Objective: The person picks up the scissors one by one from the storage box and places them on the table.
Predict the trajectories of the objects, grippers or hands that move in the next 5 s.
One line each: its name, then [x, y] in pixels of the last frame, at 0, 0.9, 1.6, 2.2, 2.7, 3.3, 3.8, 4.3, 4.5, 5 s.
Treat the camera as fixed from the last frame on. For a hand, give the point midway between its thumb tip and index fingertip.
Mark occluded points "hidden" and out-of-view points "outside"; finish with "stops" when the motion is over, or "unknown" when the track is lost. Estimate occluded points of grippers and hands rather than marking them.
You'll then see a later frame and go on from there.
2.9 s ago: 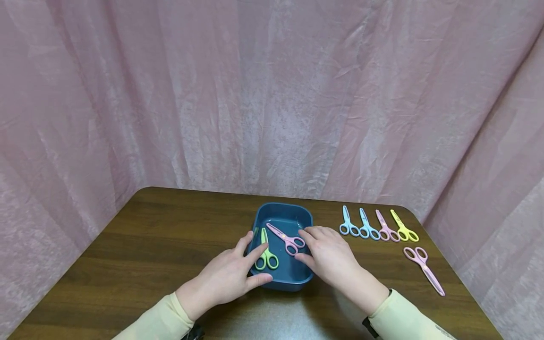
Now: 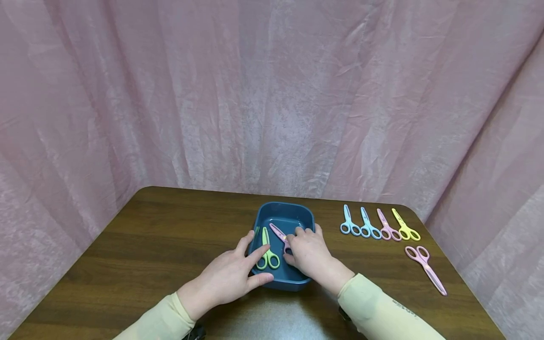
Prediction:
pink scissors: [286, 240] [288, 239] [286, 238] [284, 244] [284, 245] [285, 240] [288, 235] [299, 235] [309, 238] [335, 244]
right hand: [283, 248] [283, 246] [281, 248] [282, 245] [282, 245] [283, 240] [285, 237] [298, 238] [308, 240] [333, 247]

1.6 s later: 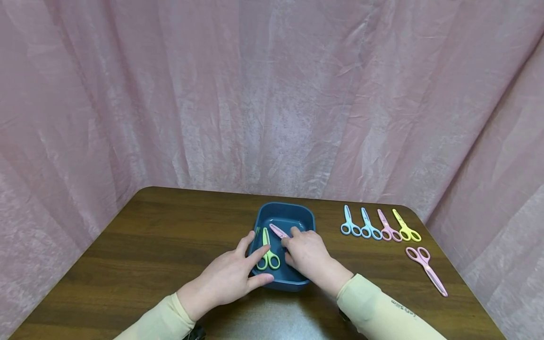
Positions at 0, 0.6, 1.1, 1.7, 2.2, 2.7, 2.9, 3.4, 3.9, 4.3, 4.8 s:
pink scissors: [286, 239] [284, 244] [284, 246] [285, 241] [288, 236] [300, 235] [309, 238] [336, 245] [346, 258] [349, 264] [349, 264]
right hand: [282, 249] [282, 246] [282, 245] [283, 241] [285, 237] [299, 238] [309, 240] [334, 247] [344, 261] [348, 269] [348, 267]

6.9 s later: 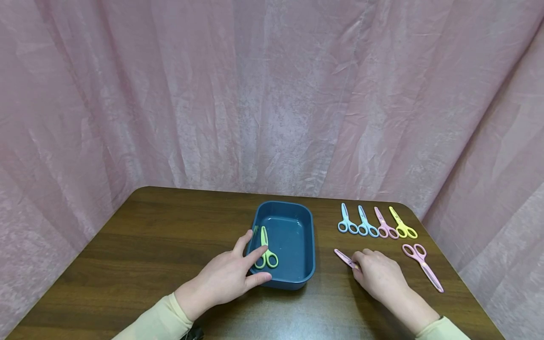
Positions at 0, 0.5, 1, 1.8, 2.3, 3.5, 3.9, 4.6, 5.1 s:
pink scissors: [353, 264] [354, 266] [356, 268] [375, 265] [386, 264] [401, 263] stops
right hand: [352, 267] [352, 273] [358, 284] [372, 282] [381, 280] [398, 281] [397, 279] [399, 279] [372, 265]

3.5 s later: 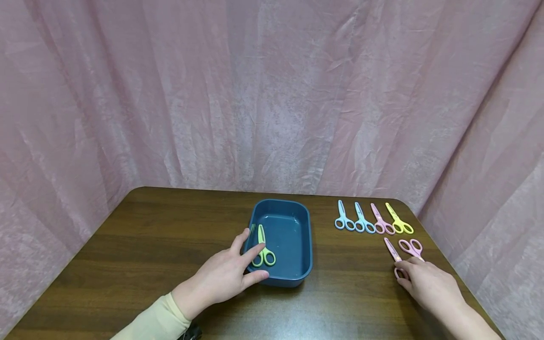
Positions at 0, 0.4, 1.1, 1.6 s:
right hand: [394, 276] [394, 275] [396, 274] [369, 261]

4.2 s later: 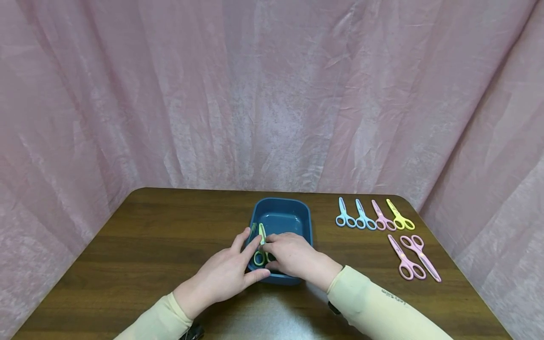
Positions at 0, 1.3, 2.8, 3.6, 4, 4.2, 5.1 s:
green scissors: [264, 245] [278, 242] [280, 238] [292, 233] [303, 232] [311, 232] [333, 240]
right hand: [260, 258] [273, 255] [274, 250] [285, 247] [295, 246] [304, 245] [326, 252]

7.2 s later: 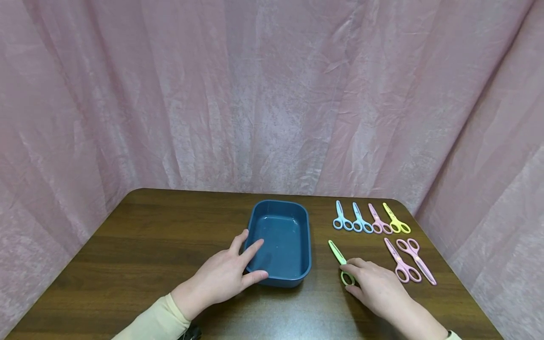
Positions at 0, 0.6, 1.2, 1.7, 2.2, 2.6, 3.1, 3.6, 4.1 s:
green scissors: [343, 263] [351, 262] [362, 259] [367, 260] [369, 260] [371, 261] [374, 264] [379, 265] [380, 266]
right hand: [339, 277] [345, 276] [354, 273] [358, 273] [361, 274] [363, 275] [367, 278] [371, 280] [373, 281]

